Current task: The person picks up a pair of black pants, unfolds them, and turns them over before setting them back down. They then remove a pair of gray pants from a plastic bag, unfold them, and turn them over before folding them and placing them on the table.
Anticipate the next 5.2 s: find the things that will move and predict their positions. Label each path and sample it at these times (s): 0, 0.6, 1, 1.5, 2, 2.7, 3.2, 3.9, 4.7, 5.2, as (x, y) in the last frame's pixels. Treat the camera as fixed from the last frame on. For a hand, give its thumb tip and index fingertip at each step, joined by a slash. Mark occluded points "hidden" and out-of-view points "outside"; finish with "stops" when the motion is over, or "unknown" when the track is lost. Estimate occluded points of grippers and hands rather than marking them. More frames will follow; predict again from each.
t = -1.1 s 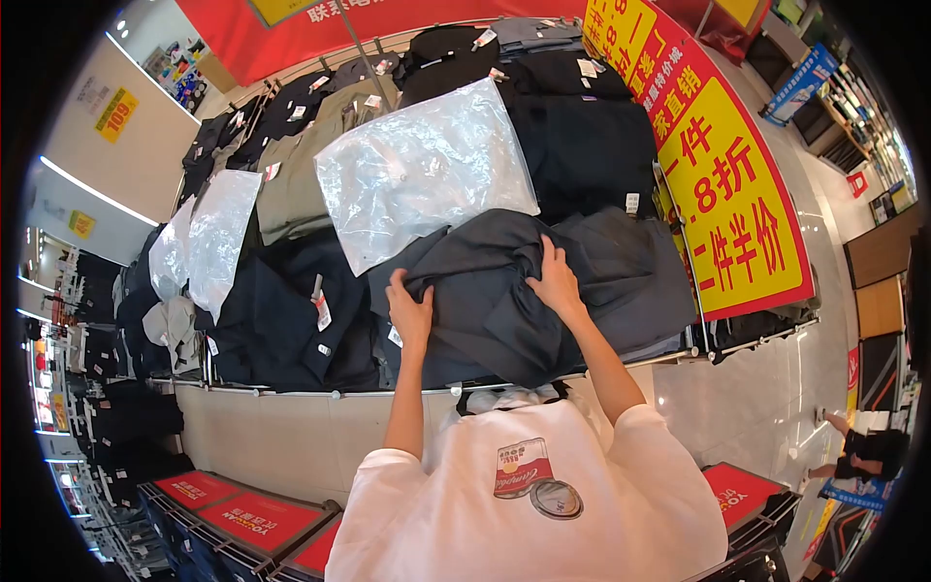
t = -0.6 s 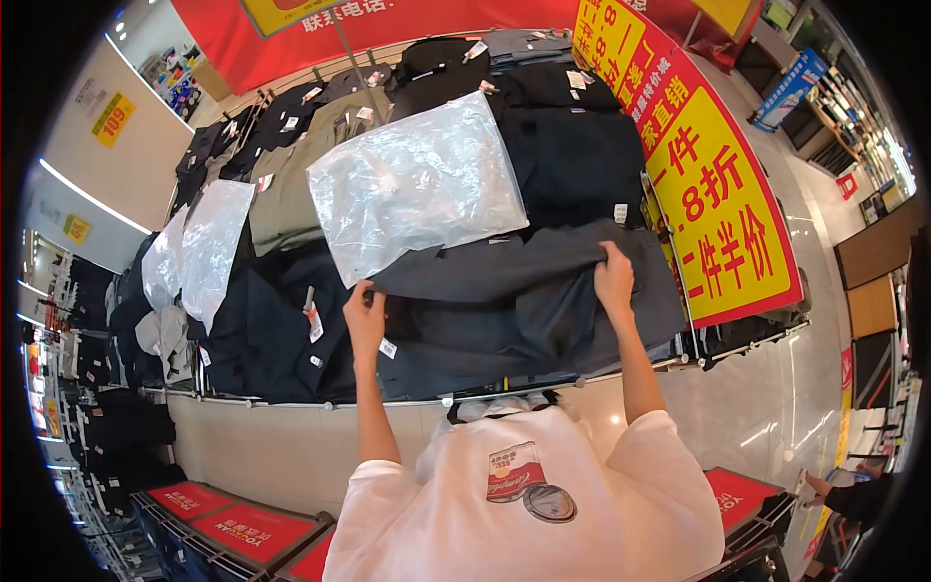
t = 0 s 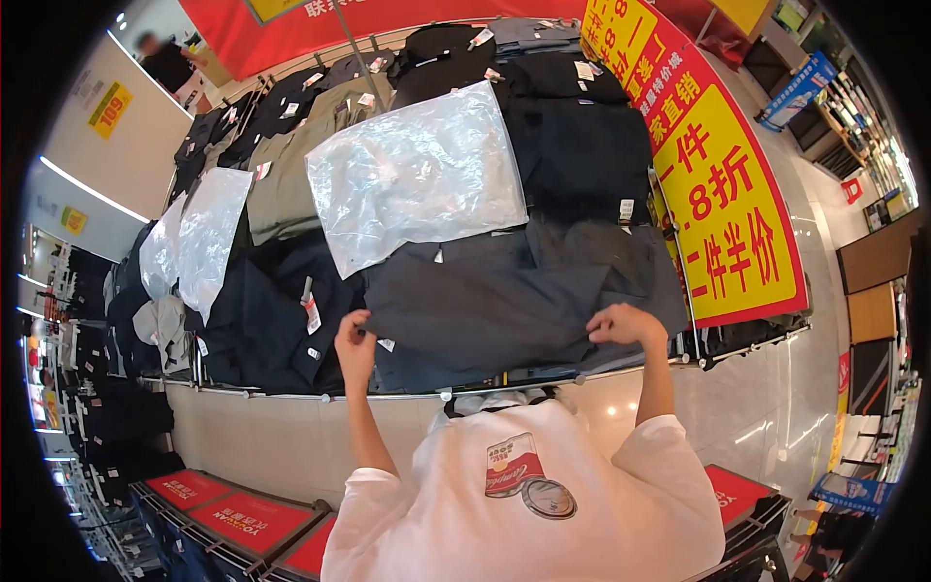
dark charcoal-black pants: (492, 310) (494, 315) (551, 284) (586, 297) (577, 289) (550, 286) (565, 251) (518, 264) (482, 310) (493, 286)
left hand: (378, 328)/(369, 322) (424, 334)/(430, 311) (471, 321)/(448, 288) (400, 313)/(380, 316) (457, 288)/(453, 292) (519, 343)/(481, 280) (477, 299)/(478, 288) (418, 294)/(409, 262) (387, 330)/(383, 328) (496, 328)/(497, 318)
right hand: (598, 335)/(595, 324) (458, 345)/(461, 287) (570, 272)/(568, 264) (681, 278)/(669, 264) (571, 295)/(578, 278) (558, 278)/(541, 271) (663, 225)/(617, 197) (661, 227)/(637, 209) (576, 317)/(585, 315) (469, 353)/(474, 292)

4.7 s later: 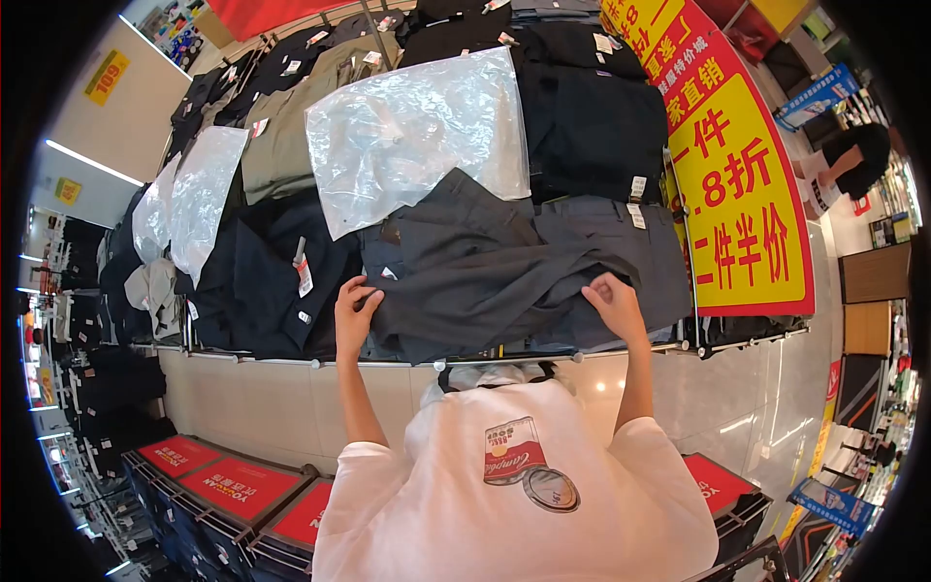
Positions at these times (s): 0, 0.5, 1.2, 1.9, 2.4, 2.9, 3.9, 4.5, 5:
dark charcoal-black pants: (483, 279) (498, 255) (619, 247) (590, 241) (584, 244) (578, 263) (583, 266) (594, 264) (562, 261)
left hand: (381, 295)/(377, 293) (499, 300)/(501, 289) (448, 306)/(442, 287) (464, 318)/(458, 306) (475, 335)/(469, 324) (515, 275)/(537, 271) (500, 316)/(479, 286) (509, 324)/(482, 283) (496, 342)/(473, 303)
right hand: (581, 293)/(590, 292) (467, 323)/(477, 260) (727, 239)/(708, 220) (543, 291)/(557, 252) (575, 240)/(581, 235) (634, 229)/(620, 216) (661, 244)/(661, 233) (620, 273)/(634, 249) (501, 318)/(489, 297)

